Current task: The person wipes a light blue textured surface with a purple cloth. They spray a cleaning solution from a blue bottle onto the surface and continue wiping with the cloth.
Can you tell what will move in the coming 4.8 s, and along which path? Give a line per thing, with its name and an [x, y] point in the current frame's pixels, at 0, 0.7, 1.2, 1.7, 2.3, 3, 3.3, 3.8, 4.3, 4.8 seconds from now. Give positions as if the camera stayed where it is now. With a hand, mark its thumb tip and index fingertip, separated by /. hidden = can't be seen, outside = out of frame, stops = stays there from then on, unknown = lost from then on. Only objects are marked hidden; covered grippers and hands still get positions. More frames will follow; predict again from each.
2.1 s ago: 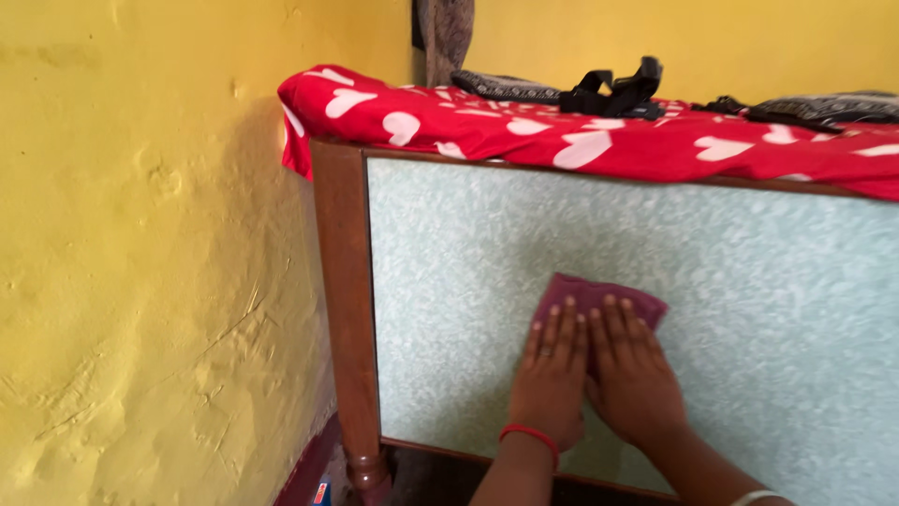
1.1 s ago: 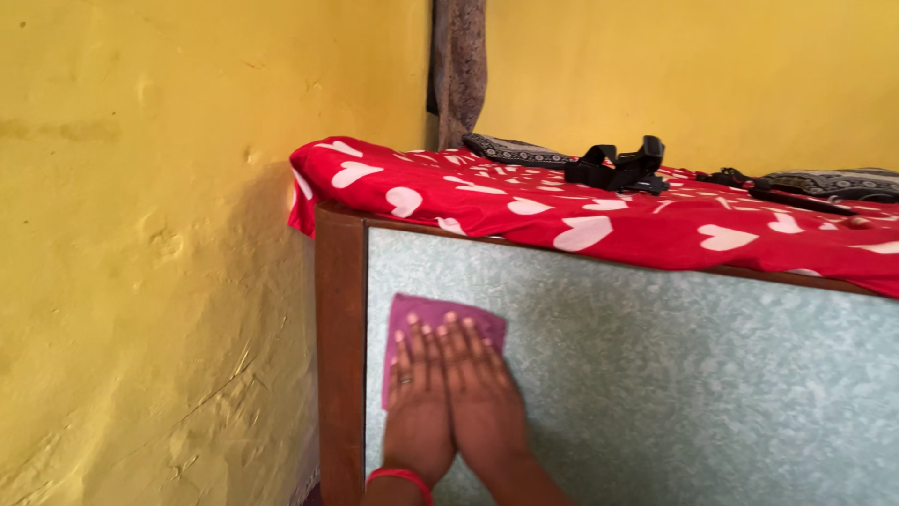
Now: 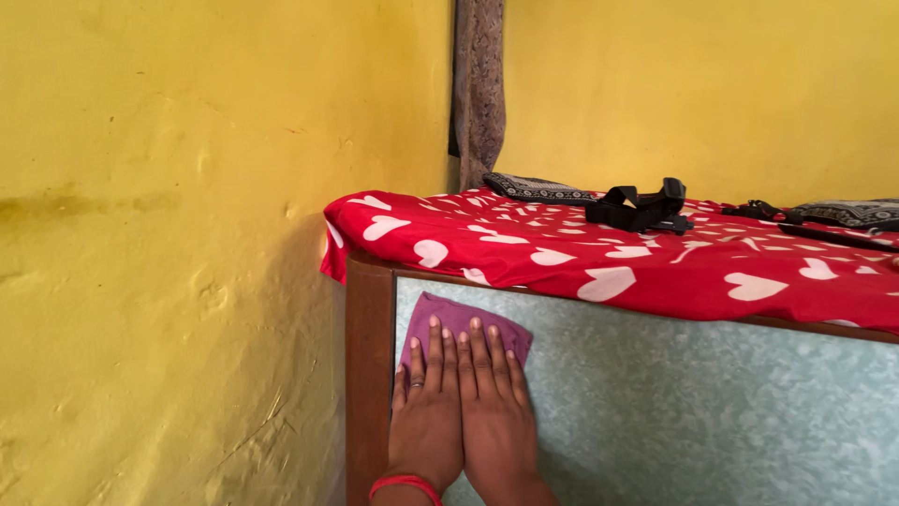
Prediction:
purple cloth: [465, 346] [616, 369] [445, 333] [541, 348] [643, 366] [450, 320] [453, 333] [445, 462] [451, 333] [421, 335]
left hand: [449, 407]/[450, 334] [618, 421]/[621, 346] [445, 410]/[427, 327] [566, 404]/[538, 327] [633, 403]/[635, 340] [428, 391]/[426, 311] [431, 412]/[425, 328] [450, 489]/[436, 449] [413, 411]/[422, 330] [409, 413]/[398, 346]
right hand: [468, 393]/[466, 336] [630, 402]/[637, 348] [455, 379]/[447, 324] [574, 390]/[554, 335] [619, 399]/[647, 343] [448, 370]/[439, 303] [445, 387]/[429, 315] [433, 490]/[427, 445] [439, 380]/[430, 315] [384, 392]/[400, 331]

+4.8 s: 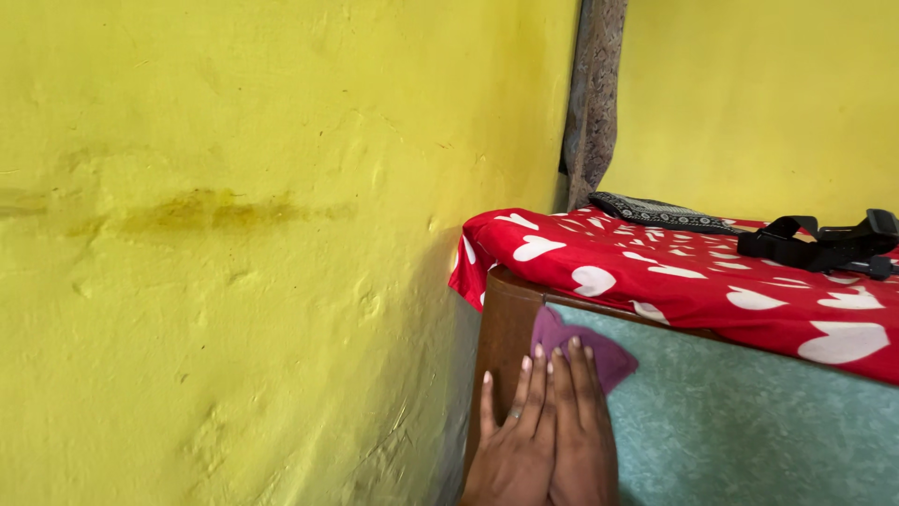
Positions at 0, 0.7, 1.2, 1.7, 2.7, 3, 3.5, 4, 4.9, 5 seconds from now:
purple cloth: [576, 360] [523, 348] [497, 464] [529, 286] outside outside [527, 333] [531, 369] [526, 337] [537, 337]
left hand: [553, 438]/[548, 367] [514, 452]/[493, 354] [485, 505]/[474, 448] [522, 363]/[522, 279] outside/[476, 468] outside/[473, 470] [509, 420]/[492, 330] [523, 464]/[508, 363] [513, 396]/[513, 331] [528, 395]/[524, 324]
right hand: [537, 414]/[562, 353] [508, 384]/[503, 325] [492, 490]/[485, 455] [530, 327]/[535, 265] outside outside [518, 384]/[525, 324] [532, 417]/[528, 361] [516, 389]/[529, 331] [535, 381]/[539, 322]

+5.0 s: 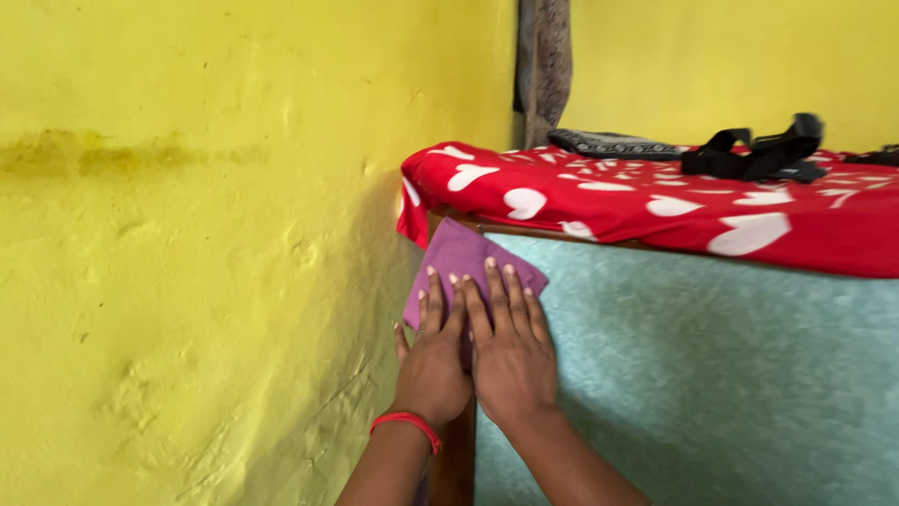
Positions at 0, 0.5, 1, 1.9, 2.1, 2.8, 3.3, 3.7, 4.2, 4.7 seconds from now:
purple cloth: [472, 287] [737, 302] [865, 345] [553, 307] [624, 328] outside [646, 356] [586, 347] outside [679, 339]
left hand: [468, 345]/[460, 276] [753, 365]/[753, 297] [824, 394]/[827, 324] [598, 385]/[537, 303] [666, 403]/[599, 320] [850, 489]/[865, 383] [592, 474]/[591, 378] [593, 445]/[571, 384] outside/[826, 385] [680, 405]/[621, 324]
right hand: [473, 331]/[470, 272] [775, 368]/[779, 302] [862, 373]/[883, 320] [544, 329]/[530, 289] [621, 353]/[596, 311] [856, 387]/outside [593, 366]/[590, 316] [557, 368]/[532, 326] [872, 425]/[877, 337] [624, 375]/[622, 309]

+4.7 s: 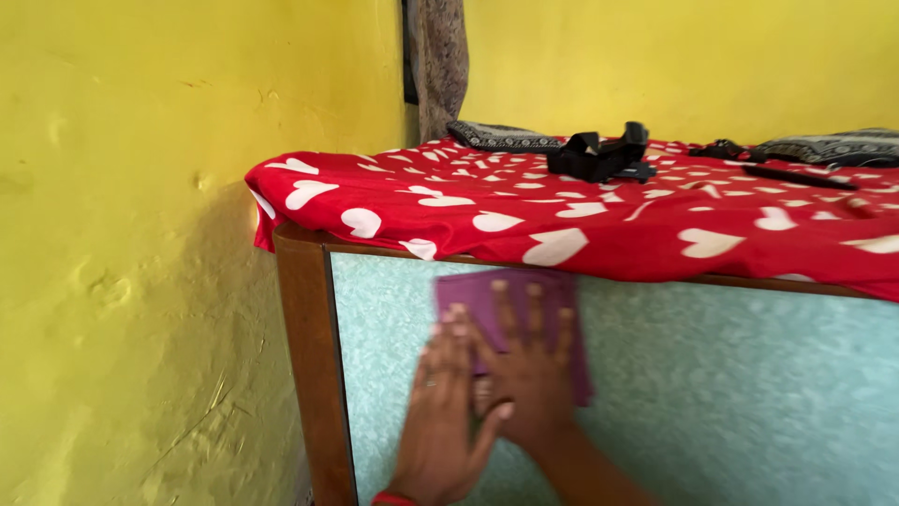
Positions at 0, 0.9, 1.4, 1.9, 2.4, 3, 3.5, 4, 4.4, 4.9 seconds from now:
purple cloth: [513, 337] [455, 316] [453, 316] [447, 309] [412, 303] [631, 329] [597, 346] [409, 311] [631, 357] [602, 359]
left hand: [508, 402]/[456, 328] [479, 394]/[413, 311] [484, 398]/[409, 306] [483, 391]/[404, 304] [452, 366]/[370, 293] [714, 399]/[598, 306] [646, 407]/[550, 318] [436, 344]/[363, 297] [706, 434]/[631, 320] [646, 427]/[576, 319]
right hand: [471, 375]/[463, 311] [419, 356]/[411, 304] [422, 339]/[415, 296] [411, 336]/[408, 292] [374, 329]/[375, 281] [704, 391]/[596, 308] [525, 365]/[617, 292] [416, 377]/[456, 305] [553, 381]/[598, 313] [538, 369]/[570, 308]

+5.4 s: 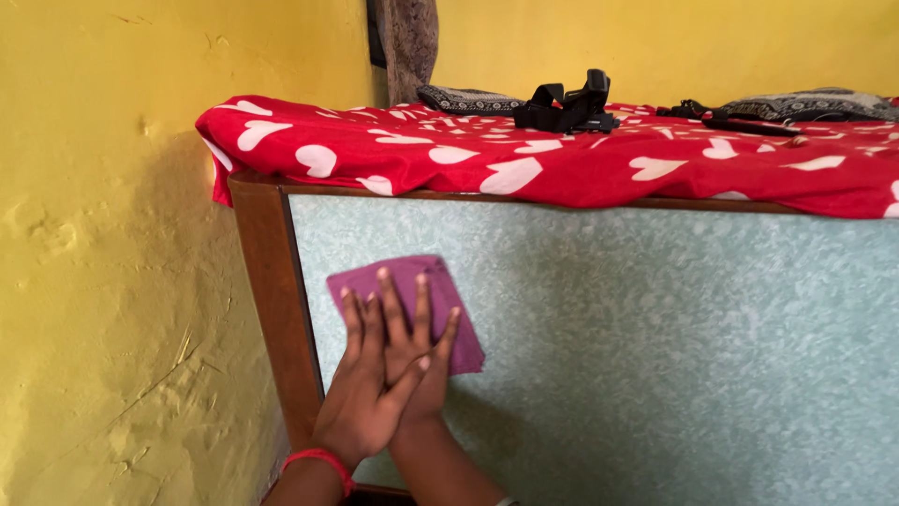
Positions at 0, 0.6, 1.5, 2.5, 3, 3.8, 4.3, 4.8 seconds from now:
purple cloth: [406, 319] [599, 328] [481, 301] [577, 350] [628, 346] [407, 315] [538, 348] [669, 360]
left hand: [424, 362]/[368, 293] [673, 408]/[622, 296] [515, 353]/[458, 269] [654, 413]/[607, 319] [689, 425]/[625, 322] [436, 352]/[388, 283] [599, 397]/[528, 321] [734, 436]/[661, 327]

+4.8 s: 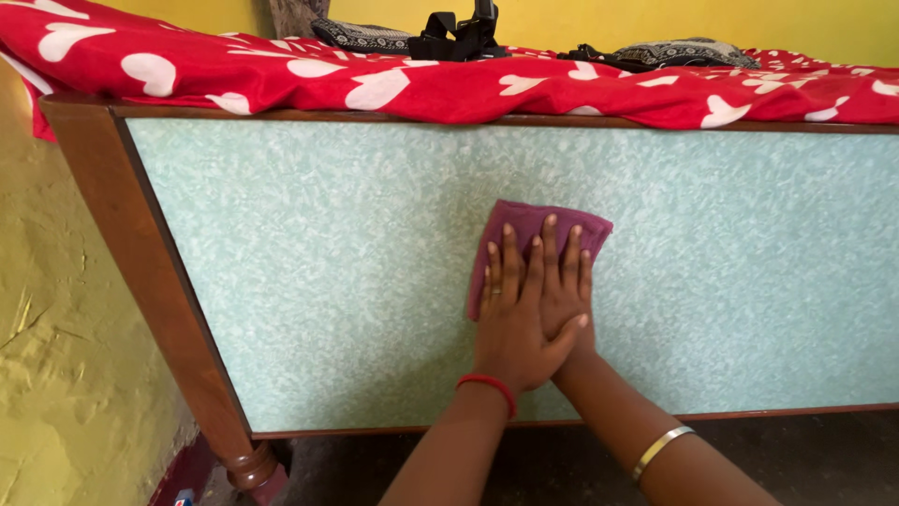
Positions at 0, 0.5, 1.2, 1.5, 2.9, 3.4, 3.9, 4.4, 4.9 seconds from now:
purple cloth: [537, 267] [400, 238] [509, 237] [562, 241] [551, 242] [388, 255] [333, 293] [556, 316] [445, 328]
left hand: [587, 324]/[530, 239] [429, 312]/[367, 233] [535, 298]/[481, 228] [545, 292]/[537, 232] [554, 263]/[555, 210] [366, 297]/[360, 238] [337, 335]/[310, 275] [536, 371]/[539, 304] [395, 373]/[410, 315]
right hand: [496, 291]/[504, 234] [385, 283]/[392, 206] [496, 286]/[525, 214] [547, 296]/[571, 225] [570, 274]/[565, 217] [387, 275]/[376, 232] [347, 317]/[322, 275] [556, 355]/[554, 301] [446, 363]/[435, 311]

